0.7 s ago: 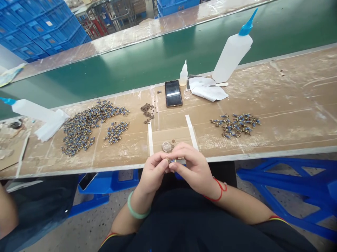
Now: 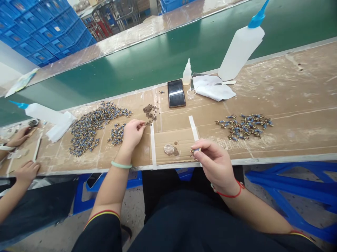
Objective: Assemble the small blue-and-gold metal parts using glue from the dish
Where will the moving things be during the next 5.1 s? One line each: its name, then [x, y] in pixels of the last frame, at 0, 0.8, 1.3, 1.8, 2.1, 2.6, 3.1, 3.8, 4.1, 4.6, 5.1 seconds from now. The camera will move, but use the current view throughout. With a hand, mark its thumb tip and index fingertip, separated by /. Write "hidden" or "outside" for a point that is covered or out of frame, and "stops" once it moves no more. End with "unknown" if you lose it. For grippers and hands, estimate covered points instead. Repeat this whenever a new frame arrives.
small blue-and-gold metal part: [195, 151] [194, 149] [181, 147] [191, 147] [195, 139] [192, 136] [183, 138] [178, 148] [178, 149] [178, 149] [173, 149]
tiny brown disc: hidden [145, 126] [165, 146] hidden hidden hidden [155, 153] [156, 157] [156, 156] [157, 158] [166, 156]
left hand: [143, 126]/[146, 125] [147, 127]/[144, 130] [169, 149]/[166, 151] [192, 168]/[192, 170] [197, 177]/[194, 173] [175, 167]/[180, 165] [154, 154]/[160, 156] [154, 157]/[156, 155] [154, 156]/[157, 155] [155, 157]/[157, 155] [166, 159]/[164, 156]
right hand: [192, 150]/[190, 151] [190, 147]/[189, 147] [177, 147]/[172, 149] [188, 147]/[186, 143] [194, 141]/[194, 137] [193, 136]/[188, 134] [181, 138]/[178, 137] [178, 149]/[174, 151] [177, 150]/[173, 151] [178, 149]/[174, 151] [173, 146]/[172, 149]

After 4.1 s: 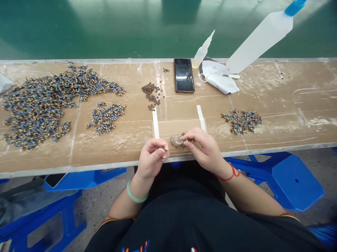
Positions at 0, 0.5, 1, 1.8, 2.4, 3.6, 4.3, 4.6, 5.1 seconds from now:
small blue-and-gold metal part: [185, 141] [186, 140] [197, 142] [200, 157] [199, 160] [203, 146] [214, 149] [215, 146] [215, 146]
tiny brown disc: [165, 149] [166, 151] [186, 151] [191, 157] [190, 160] hidden hidden hidden hidden
left hand: [165, 150]/[163, 148] [166, 151]/[164, 148] [186, 155]/[183, 151] [190, 163]/[191, 159] [192, 165]/[192, 165] [193, 168]/[187, 142] [196, 162]/[208, 151] [190, 167]/[199, 150] [192, 167]/[202, 149]
right hand: [184, 142]/[180, 143] [185, 141]/[181, 143] [200, 140]/[193, 142] [207, 159]/[199, 157] [206, 163]/[196, 161] [220, 151]/[205, 147] [236, 154]/[217, 151] [240, 154]/[228, 150] [233, 152]/[235, 152]

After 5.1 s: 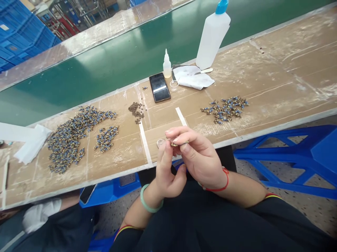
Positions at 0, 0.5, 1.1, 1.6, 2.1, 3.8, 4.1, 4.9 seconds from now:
small blue-and-gold metal part: [178, 143] [180, 142] [199, 116] [203, 116] hidden hidden hidden hidden
small blue-and-gold metal part: hidden hidden hidden hidden [110, 148] [172, 151] [172, 153] [200, 135]
left hand: [179, 166]/[165, 148] [179, 164]/[169, 146] [150, 151]/[134, 130] [116, 150]/[113, 143] [109, 150]/[111, 148] [166, 156]/[171, 155] [172, 151]/[175, 155] [136, 123]/[139, 123]
right hand: [180, 146]/[176, 146] [181, 142]/[177, 144] [196, 115]/[194, 115] [207, 116]/[206, 115] unknown

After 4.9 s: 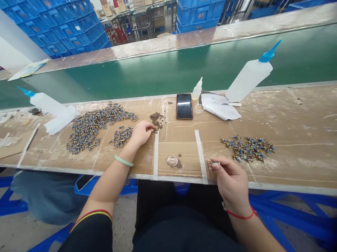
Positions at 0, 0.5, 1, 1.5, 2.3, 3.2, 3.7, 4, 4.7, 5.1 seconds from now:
small blue-and-gold metal part: [214, 164] [213, 164] [214, 164] [218, 165] [218, 163] [201, 163] [198, 158] [186, 160] [180, 162] [182, 161]
tiny brown disc: hidden hidden [154, 127] [157, 132] hidden hidden [163, 171] [152, 167] [153, 164] [153, 163]
left hand: [151, 130]/[154, 130] [151, 128]/[155, 131] [151, 128]/[154, 129] [156, 134]/[157, 137] [218, 196]/[209, 192] [210, 213]/[199, 195] [163, 173]/[167, 176] [150, 167]/[155, 170] [151, 163]/[154, 165] [152, 163]/[155, 164]
right hand: [211, 163]/[210, 160] [209, 162]/[209, 160] [210, 162]/[209, 159] [213, 162]/[212, 159] [217, 164]/[213, 160] [200, 161]/[197, 158] [197, 159]/[192, 155] [181, 160]/[180, 160] [180, 160]/[177, 163] [182, 159]/[179, 161]

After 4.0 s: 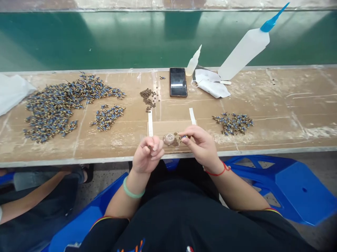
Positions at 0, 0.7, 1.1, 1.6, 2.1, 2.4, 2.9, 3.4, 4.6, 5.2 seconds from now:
small blue-and-gold metal part: [182, 138] [175, 140] [178, 140] [179, 139] [179, 138] [179, 137] [178, 137] [187, 138] [186, 149] [189, 152]
tiny brown disc: [150, 148] [149, 145] [149, 144] [150, 144] [151, 144] [151, 145] [151, 144] [174, 148] [178, 149] hidden
left hand: [150, 147]/[152, 150] [148, 143]/[150, 146] [149, 143]/[150, 145] [149, 143]/[152, 145] [150, 144]/[152, 145] [150, 144]/[152, 144] [150, 144]/[152, 145] [175, 151]/[174, 148] [173, 157]/[178, 151] [180, 157]/[188, 153]
right hand: [179, 138]/[176, 139] [176, 139]/[172, 142] [177, 138]/[174, 140] [177, 138]/[176, 141] [178, 137]/[176, 139] [177, 136]/[176, 139] [177, 136]/[175, 138] [187, 135]/[181, 138] [188, 150]/[182, 147] [192, 153]/[185, 151]

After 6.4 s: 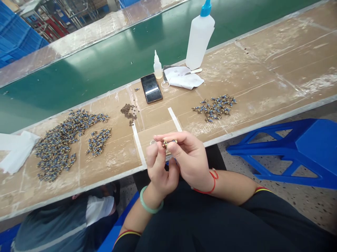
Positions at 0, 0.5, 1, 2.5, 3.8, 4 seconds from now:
small blue-and-gold metal part: [168, 143] [170, 143] [201, 115] hidden hidden hidden
small blue-and-gold metal part: hidden hidden hidden [112, 144] [152, 147] [151, 150]
left hand: [170, 159]/[162, 147] [174, 158]/[163, 143] [122, 149]/[123, 142] [112, 146]/[112, 148] [147, 150]/[150, 152] [147, 153]/[145, 149]
right hand: [166, 142]/[163, 143] [166, 143]/[162, 143] [201, 118]/[201, 110] [171, 144]/[163, 149] [150, 149]/[142, 151] [154, 150]/[141, 150]

